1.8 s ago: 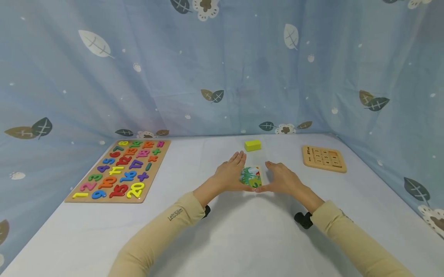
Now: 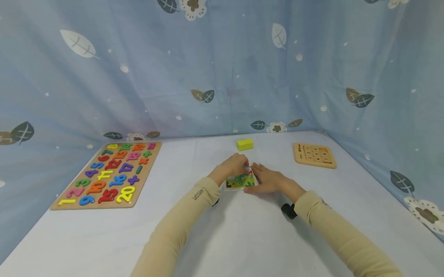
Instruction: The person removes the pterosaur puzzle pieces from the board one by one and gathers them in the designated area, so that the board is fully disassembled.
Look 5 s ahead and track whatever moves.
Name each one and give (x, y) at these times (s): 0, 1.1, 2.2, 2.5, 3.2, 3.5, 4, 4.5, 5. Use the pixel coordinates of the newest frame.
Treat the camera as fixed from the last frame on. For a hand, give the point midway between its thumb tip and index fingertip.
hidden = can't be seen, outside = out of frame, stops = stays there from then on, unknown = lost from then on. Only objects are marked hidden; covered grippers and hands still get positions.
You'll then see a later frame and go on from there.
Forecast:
white puzzle piece with red marks: (248, 168) (249, 167) (249, 167) (249, 168) (248, 167) (248, 166) (248, 166) (244, 166) (228, 167)
left hand: (247, 171) (249, 171) (249, 171) (250, 170) (250, 170) (251, 169) (251, 171) (245, 170) (228, 171)

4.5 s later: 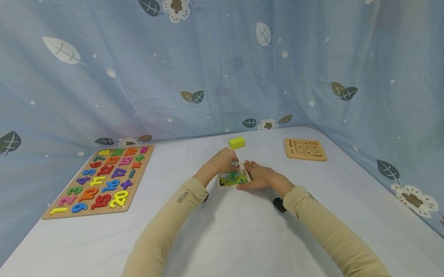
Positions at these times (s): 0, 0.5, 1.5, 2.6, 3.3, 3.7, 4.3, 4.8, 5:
white puzzle piece with red marks: (235, 164) (220, 165) (207, 169) stops
left hand: (237, 168) (220, 170) (207, 174) (211, 170) (230, 169) stops

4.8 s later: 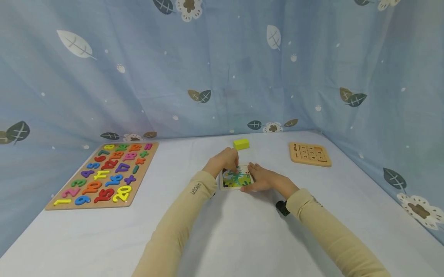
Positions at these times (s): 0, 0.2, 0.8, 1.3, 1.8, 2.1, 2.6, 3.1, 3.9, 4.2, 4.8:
teal and white puzzle piece: (237, 169) (236, 170) (236, 169) (237, 168) (236, 168) (235, 167) (232, 168) (225, 164) (216, 165) (210, 165) (198, 167)
left hand: (236, 171) (236, 171) (237, 170) (237, 170) (236, 171) (235, 172) (233, 172) (226, 171) (214, 170) (208, 170) (196, 172)

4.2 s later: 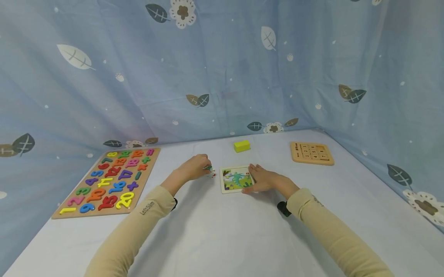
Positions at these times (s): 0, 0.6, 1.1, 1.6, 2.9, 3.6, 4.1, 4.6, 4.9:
teal and white puzzle piece: (209, 168) (198, 171) (197, 173) (197, 174) hidden hidden hidden hidden (196, 175)
left hand: (208, 173) (196, 175) (196, 178) (197, 178) (228, 175) (227, 179) (230, 179) (227, 176) (220, 175)

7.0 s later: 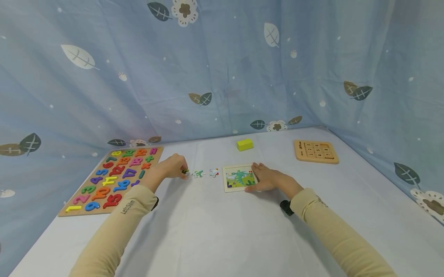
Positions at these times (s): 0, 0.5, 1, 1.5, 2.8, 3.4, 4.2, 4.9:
left hand: (185, 177) (184, 179) (184, 180) (182, 177) (240, 173) (247, 176) stops

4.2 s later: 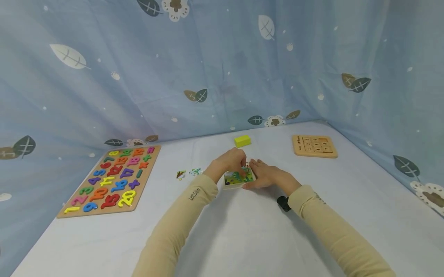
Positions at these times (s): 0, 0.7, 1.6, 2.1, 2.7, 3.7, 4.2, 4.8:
green and teal puzzle piece with red marks: (246, 171) (246, 171) (234, 167) (217, 170) (210, 175) (211, 181) stops
left hand: (244, 173) (245, 175) (231, 174) (213, 179) (206, 180) (207, 188) stops

